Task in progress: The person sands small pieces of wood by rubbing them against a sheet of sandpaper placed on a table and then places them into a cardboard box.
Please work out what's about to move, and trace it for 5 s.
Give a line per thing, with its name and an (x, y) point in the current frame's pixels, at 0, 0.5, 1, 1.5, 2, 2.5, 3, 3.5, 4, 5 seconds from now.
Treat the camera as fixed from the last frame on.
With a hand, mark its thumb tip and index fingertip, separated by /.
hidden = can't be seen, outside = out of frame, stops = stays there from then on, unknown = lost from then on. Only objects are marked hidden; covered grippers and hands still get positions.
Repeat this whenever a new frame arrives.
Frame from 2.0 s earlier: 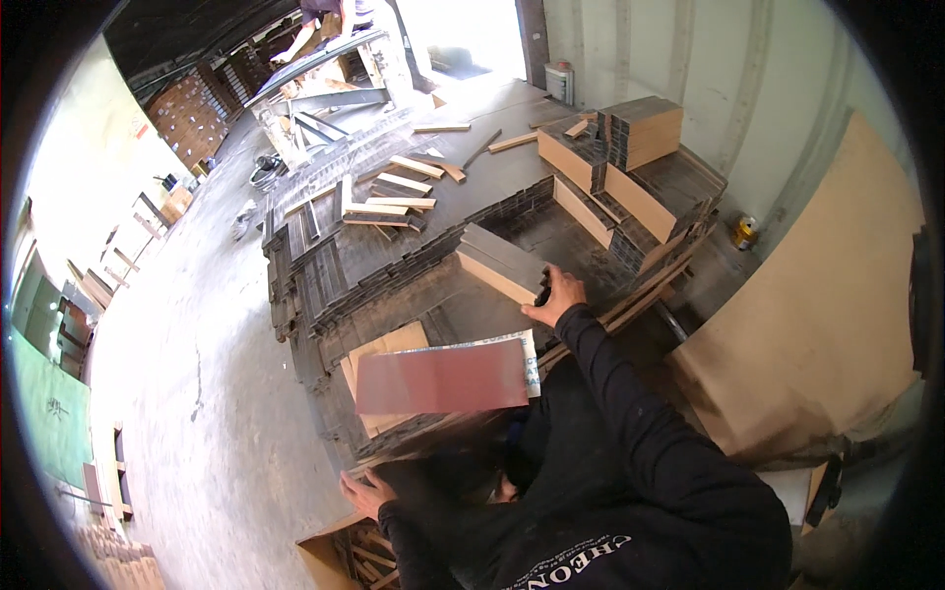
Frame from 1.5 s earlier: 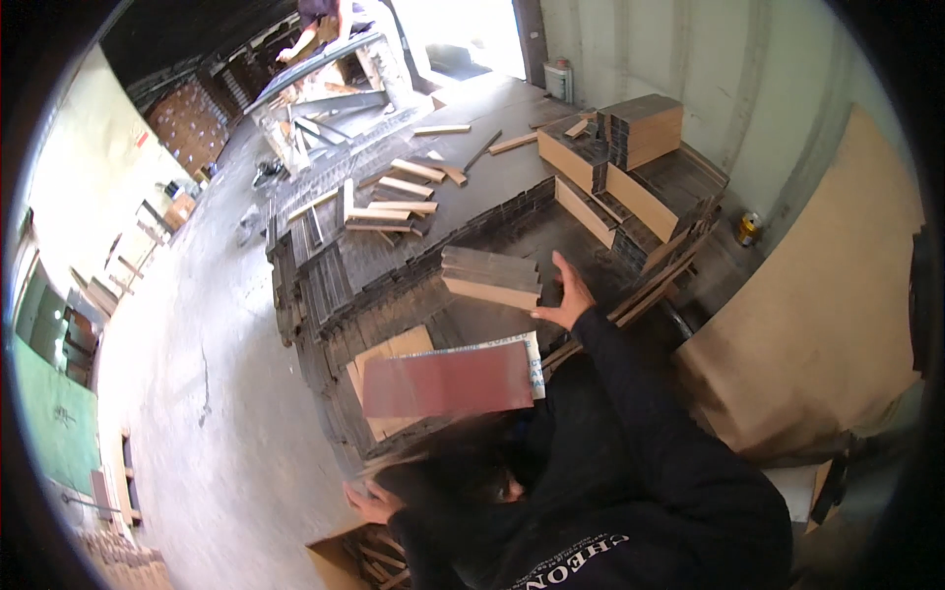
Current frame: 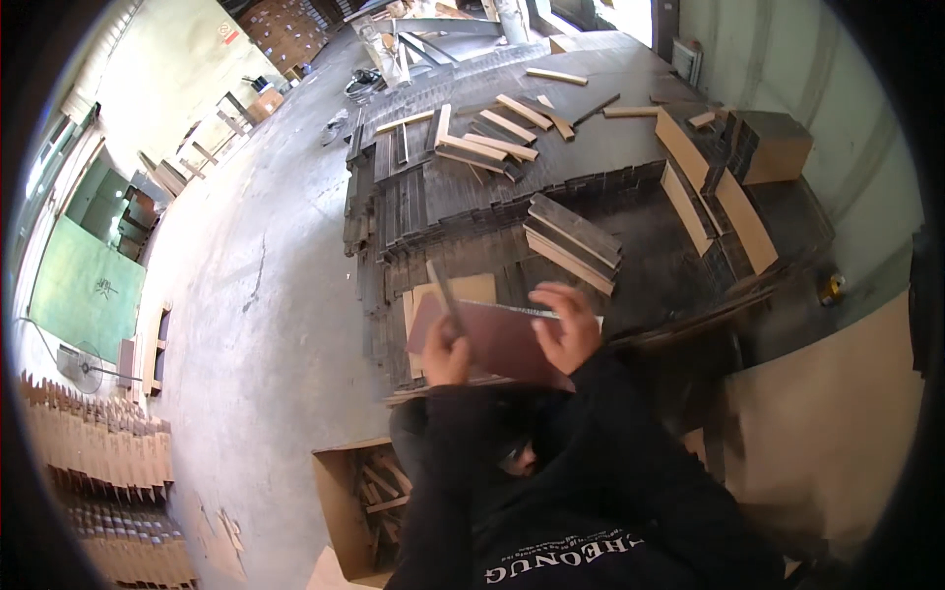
thin wooden strip: (444, 299) (451, 325) (436, 294) (442, 312) (456, 332) (432, 329) (380, 496) hidden hidden hidden
thin wooden strip: hidden hidden hidden hidden hidden hidden hidden hidden (550, 220) (453, 325)
thin wooden strip: hidden hidden hidden hidden hidden hidden hidden hidden (608, 222) (553, 224)
left hand: (466, 335)/(450, 310) (448, 359)/(440, 333) (433, 331)/(421, 306) (446, 339)/(434, 324) (452, 357)/(442, 331) (424, 359)/(415, 337) (356, 502)/(327, 501) (535, 236)/(554, 197) (557, 229)/(555, 209) (449, 346)/(442, 340)
right hand: (538, 320)/(537, 297) (478, 330)/(482, 319) (474, 329)/(479, 320) (481, 334)/(483, 322) (481, 336)/(484, 324) (478, 337)/(482, 327) (468, 338)/(471, 328) (468, 327)/(473, 319) (468, 330)/(477, 324) (475, 334)/(480, 323)

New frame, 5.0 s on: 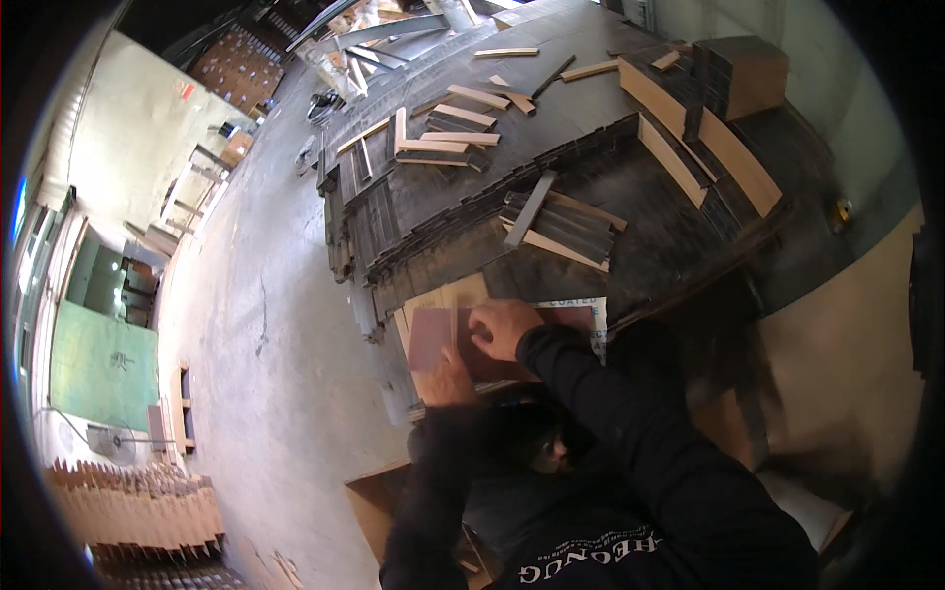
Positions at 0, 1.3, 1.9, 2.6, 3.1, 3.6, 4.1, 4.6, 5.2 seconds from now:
thin wooden strip: (456, 330) (456, 349) (413, 315) (424, 506) hidden hidden hidden hidden hidden
thin wooden strip: (530, 208) (530, 208) (530, 208) (530, 208) (540, 197) (440, 336) (450, 335) (443, 312) (426, 320)
left hand: (455, 354)/(447, 348) (459, 383)/(445, 355) (434, 349)/(412, 325) (392, 481)/(361, 482) (521, 214)/(511, 196) (458, 378)/(435, 358) (455, 381)/(442, 363) (450, 353)/(435, 343) (446, 352)/(426, 326)

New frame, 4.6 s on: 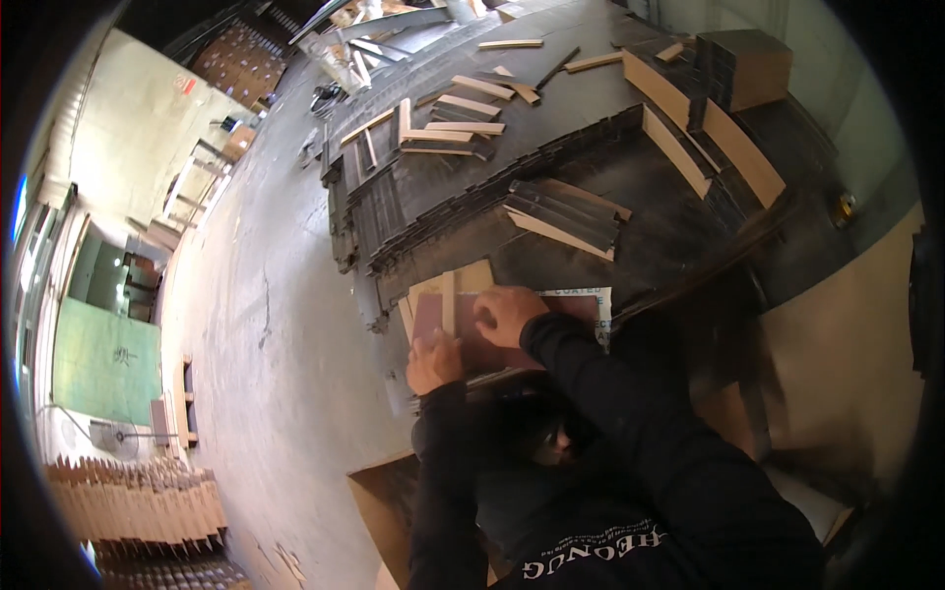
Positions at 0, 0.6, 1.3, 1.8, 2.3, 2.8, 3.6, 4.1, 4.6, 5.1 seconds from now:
thin wooden strip: (447, 304) (430, 311) (464, 375) hidden hidden hidden hidden hidden hidden hidden
thin wooden strip: hidden hidden hidden hidden (554, 218) (442, 305) (453, 341) (420, 331) (450, 307) (472, 323)
left hand: (455, 345)/(440, 335) (451, 344)/(431, 318) (462, 415)/(446, 389) (485, 352)/(467, 327) (560, 231)/(565, 209) (453, 314)/(443, 306) (469, 372)/(449, 344) (441, 350)/(424, 333) (461, 337)/(447, 333) (476, 336)/(459, 330)
right hand: (481, 325)/(484, 313) (483, 324)/(486, 312) (483, 323)/(488, 313) (485, 309)/(491, 299) (512, 234)/(518, 211) (481, 321)/(484, 307) (485, 323)/(488, 312) (479, 329)/(482, 316) (484, 322)/(487, 308) (485, 321)/(487, 307)

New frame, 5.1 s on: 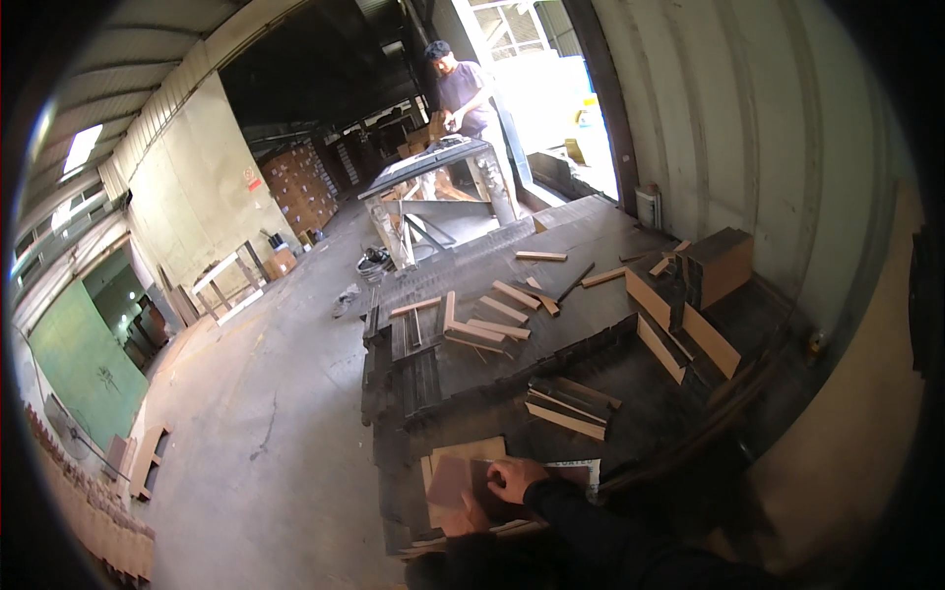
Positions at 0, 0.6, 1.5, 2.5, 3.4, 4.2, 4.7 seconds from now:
thin wooden strip: (475, 487) (463, 458) hidden hidden hidden hidden hidden
thin wooden strip: hidden hidden hidden (451, 458) (461, 491) (463, 467) (465, 472)
left hand: (478, 497)/(463, 491) (459, 487)/(449, 477) (389, 577)/(362, 563) (461, 476)/(447, 471) (462, 506)/(458, 507) (463, 489)/(454, 477) (458, 487)/(446, 463)

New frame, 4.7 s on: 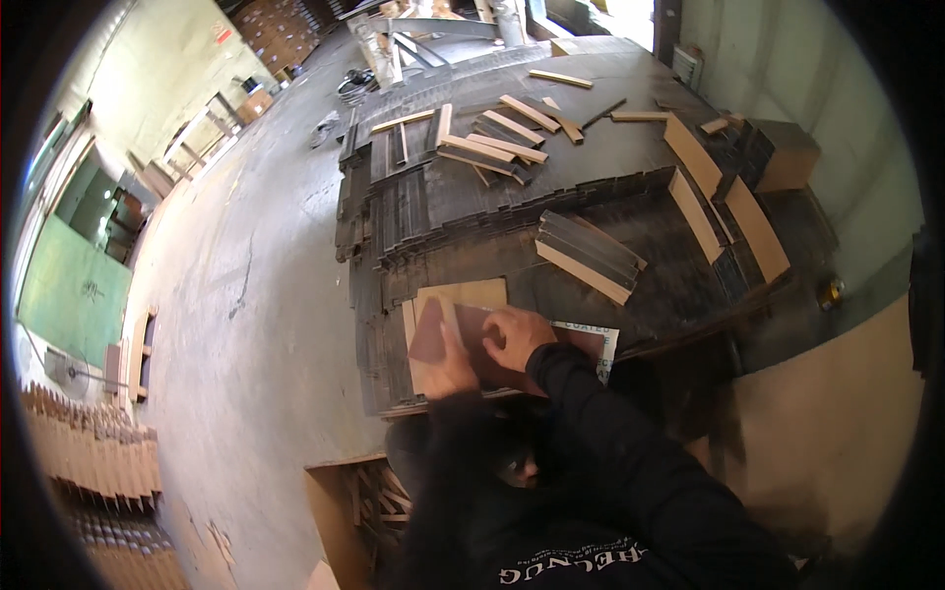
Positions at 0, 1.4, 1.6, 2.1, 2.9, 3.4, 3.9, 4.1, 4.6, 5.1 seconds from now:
thin wooden strip: hidden (578, 262) (570, 272) (404, 272) (379, 313) (459, 319) (440, 308) (450, 316) (459, 363) hidden
left hand: (441, 343)/(428, 313) (546, 263)/(554, 237) (546, 272)/(551, 253) (423, 310)/(416, 305) (408, 327)/(388, 310) (448, 353)/(435, 347) (440, 329)/(431, 311) (449, 344)/(434, 325) (447, 407)/(436, 378) (437, 385)/(428, 359)
right hand: (481, 342)/(486, 331) (471, 273)/(488, 260) (480, 280)/(495, 272) (478, 336)/(481, 329) (476, 339)/(478, 333) (480, 338)/(483, 331) (476, 342)/(480, 333) (483, 337)/(487, 327) (484, 339)/(488, 329) (475, 338)/(478, 333)

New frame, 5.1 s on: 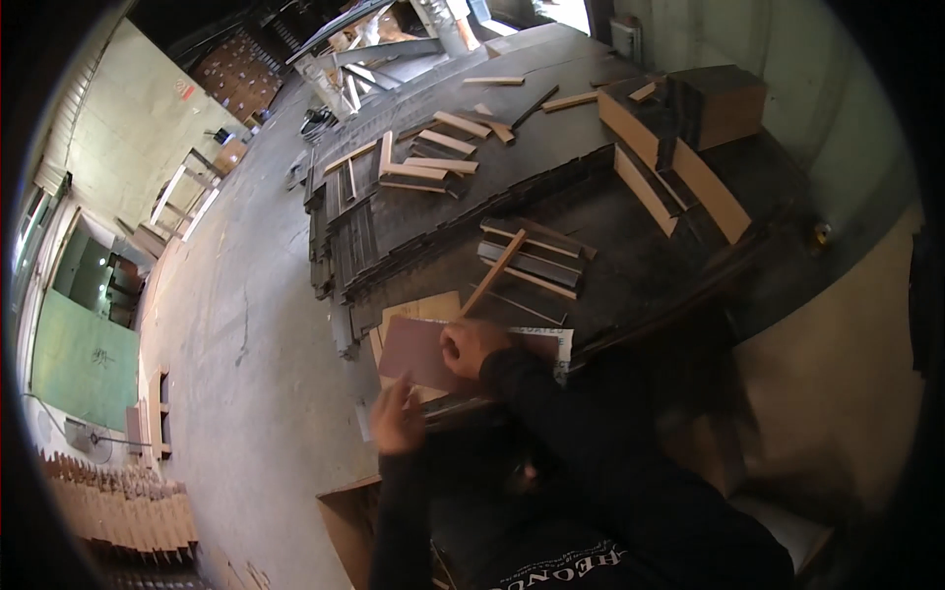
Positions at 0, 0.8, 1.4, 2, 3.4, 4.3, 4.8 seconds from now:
thin wooden strip: (493, 273) (386, 325) (407, 328) (420, 345) hidden hidden hidden
thin wooden strip: (520, 301) (520, 301) (520, 301) (520, 301) (520, 301) (402, 347) (405, 328)
left hand: (418, 396)/(407, 373) (411, 350)/(388, 328) (406, 362)/(390, 337) (434, 378)/(426, 377) (408, 402)/(393, 381) (424, 384)/(402, 360) (421, 360)/(405, 340)

